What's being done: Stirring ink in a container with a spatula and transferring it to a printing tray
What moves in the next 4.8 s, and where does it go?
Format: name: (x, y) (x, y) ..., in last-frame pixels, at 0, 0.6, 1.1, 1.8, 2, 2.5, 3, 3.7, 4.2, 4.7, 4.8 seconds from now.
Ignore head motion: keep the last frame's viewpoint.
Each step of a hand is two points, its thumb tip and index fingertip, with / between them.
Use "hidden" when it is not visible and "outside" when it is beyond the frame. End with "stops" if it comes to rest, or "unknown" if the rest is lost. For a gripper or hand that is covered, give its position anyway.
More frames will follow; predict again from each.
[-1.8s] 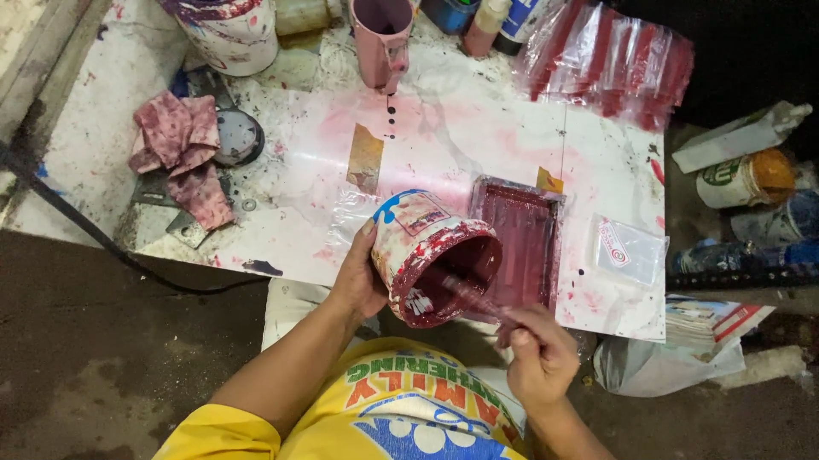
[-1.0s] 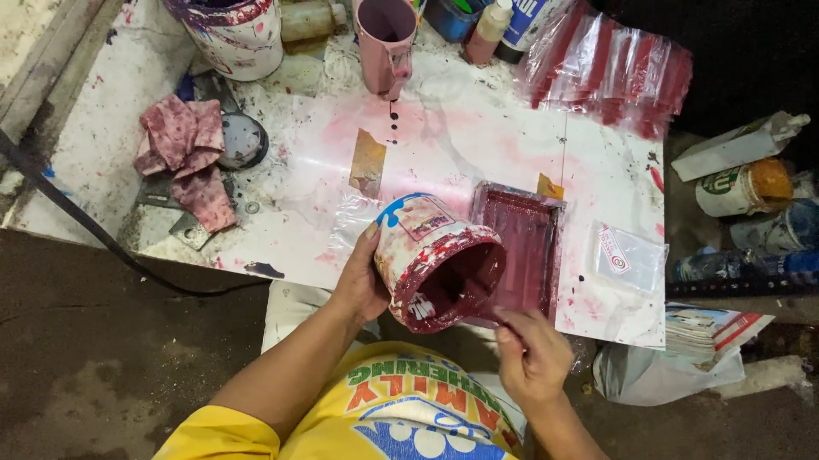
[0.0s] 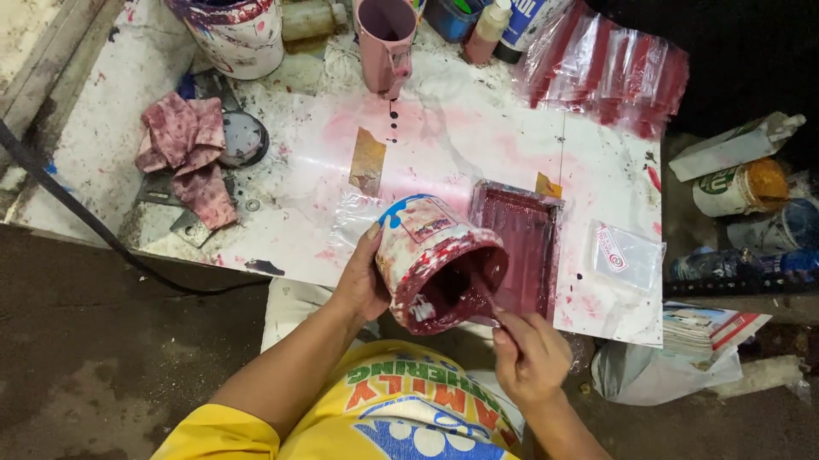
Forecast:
ink-covered spatula: (490, 302) (492, 297) (481, 310) (471, 313) (487, 300) (493, 299) (486, 301) (458, 312) (467, 313) (486, 300) (468, 310)
right hand: (498, 334)/(499, 316) (512, 335)/(510, 314) (500, 329)/(492, 319) (500, 340)/(488, 326) (501, 330)/(496, 315) (510, 333)/(509, 313) (492, 329)/(494, 316) (479, 344)/(467, 322) (494, 346)/(485, 329) (498, 332)/(501, 314) (488, 338)/(483, 322)

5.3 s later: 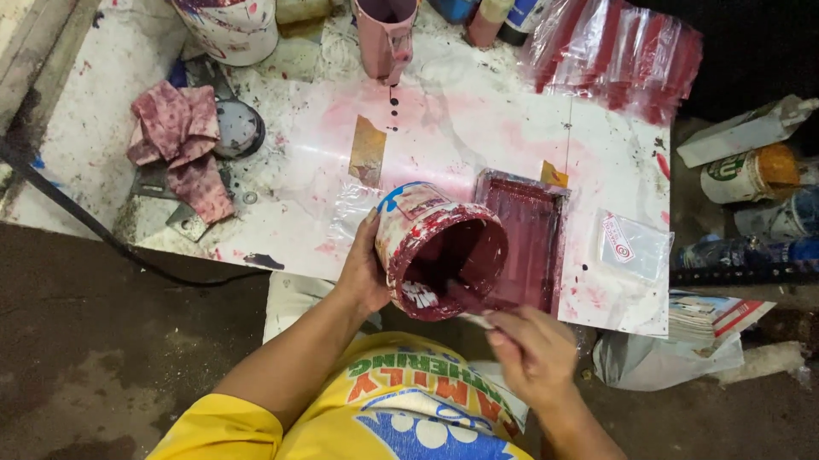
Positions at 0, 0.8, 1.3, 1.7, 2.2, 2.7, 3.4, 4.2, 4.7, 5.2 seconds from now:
ink-covered spatula: (476, 307) (482, 301) (492, 301) (500, 292) (482, 304) (500, 291) (499, 298) (487, 305) (496, 297) (487, 305)
right hand: (494, 334)/(488, 322) (493, 333)/(489, 318) (523, 339)/(511, 322) (519, 331)/(518, 311) (507, 333)/(496, 315) (525, 330)/(519, 307) (508, 337)/(510, 315) (507, 340)/(498, 322) (526, 337)/(518, 315) (505, 335)/(498, 318)

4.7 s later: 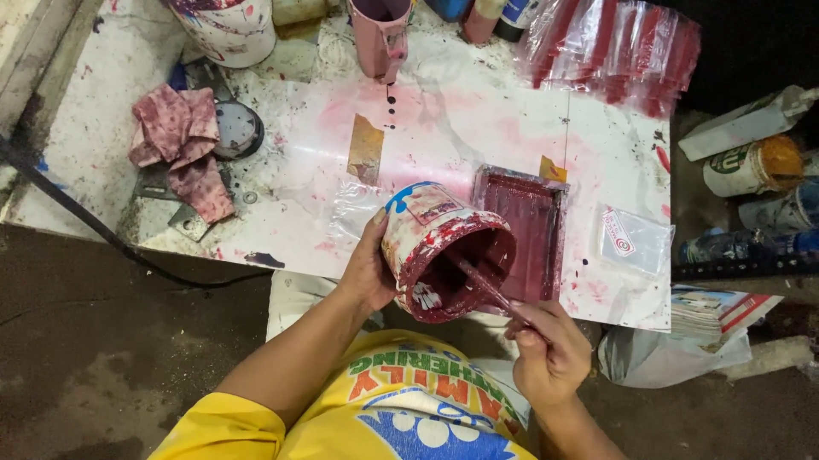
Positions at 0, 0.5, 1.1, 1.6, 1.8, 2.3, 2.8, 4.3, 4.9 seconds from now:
right hand: (525, 330)/(516, 309) (504, 329)/(497, 313) (513, 324)/(509, 304) (530, 328)/(514, 310) (508, 325)/(498, 308) (532, 326)/(522, 305) (511, 326)/(500, 311) (544, 331)/(530, 309) (525, 332)/(511, 320)

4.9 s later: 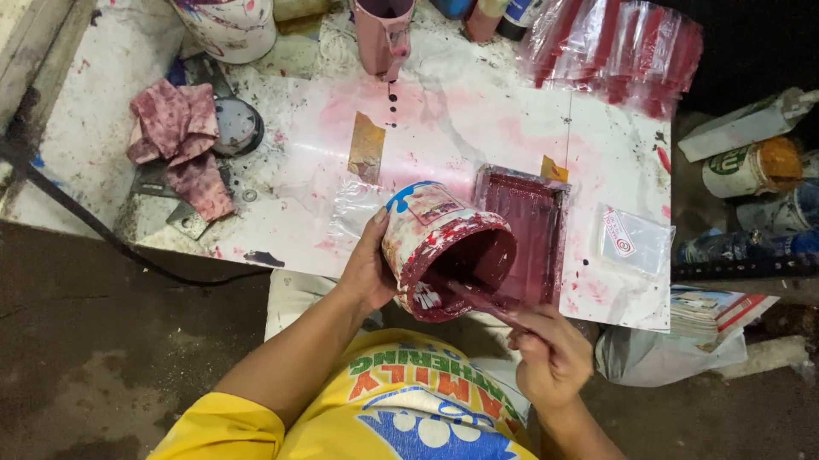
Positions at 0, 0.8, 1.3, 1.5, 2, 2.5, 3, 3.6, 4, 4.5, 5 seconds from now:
ink-covered spatula: (489, 304) (504, 286) (485, 301) (482, 301) (482, 302) (502, 287) (501, 293) (492, 298) (483, 302) (501, 287) (483, 306)
right hand: (527, 332)/(513, 320) (530, 320)/(525, 300) (513, 334)/(500, 316) (515, 332)/(505, 315) (513, 333)/(500, 317) (525, 325)/(524, 304) (521, 332)/(519, 311) (509, 329)/(504, 313) (516, 332)/(504, 319) (519, 329)/(522, 309) (517, 336)/(505, 322)

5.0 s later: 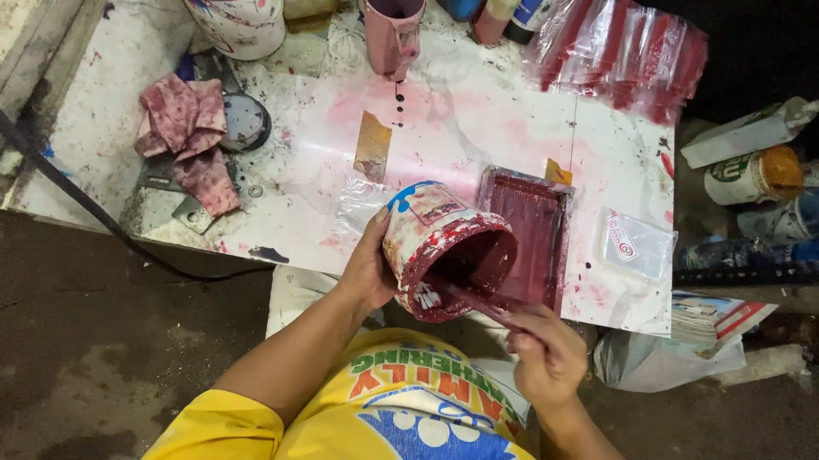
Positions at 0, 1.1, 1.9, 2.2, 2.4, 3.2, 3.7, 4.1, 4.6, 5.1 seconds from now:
ink-covered spatula: (486, 307) (501, 296) (481, 303) (509, 289) (490, 308) (506, 284) (474, 301) (492, 286) (489, 286) (484, 286)
right hand: (520, 337)/(508, 323) (541, 335)/(526, 315) (513, 330)/(500, 316) (522, 335)/(523, 314) (533, 339)/(517, 322) (527, 331)/(527, 304) (480, 328)/(481, 304) (498, 325)/(500, 297) (509, 330)/(508, 303) (496, 324)/(496, 299)

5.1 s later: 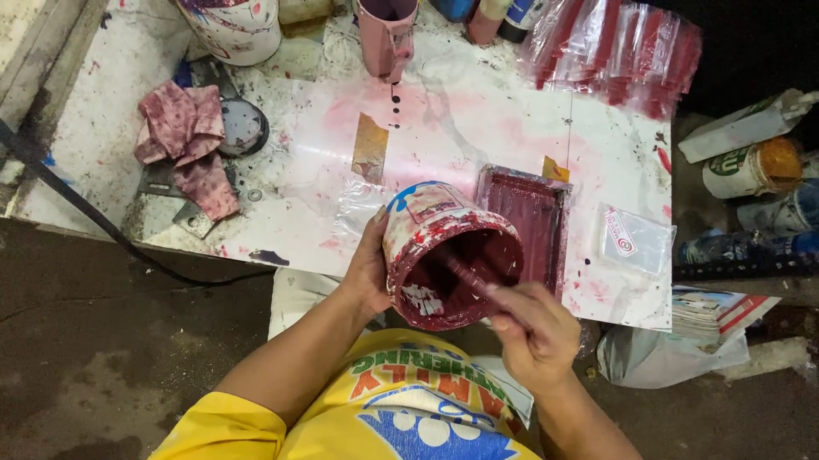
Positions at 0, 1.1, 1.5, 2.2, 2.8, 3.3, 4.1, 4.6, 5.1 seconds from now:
ink-covered spatula: (481, 284) (477, 296) (480, 297) (493, 291) (488, 296) (512, 281) (503, 289) (494, 301) (489, 303)
right hand: (494, 321)/(494, 296) (496, 324)/(489, 303) (507, 323)/(501, 305) (521, 324)/(513, 307) (513, 321)/(505, 303) (540, 316)/(535, 292) (521, 318)/(518, 306) (532, 326)/(521, 311) (529, 327)/(515, 313)

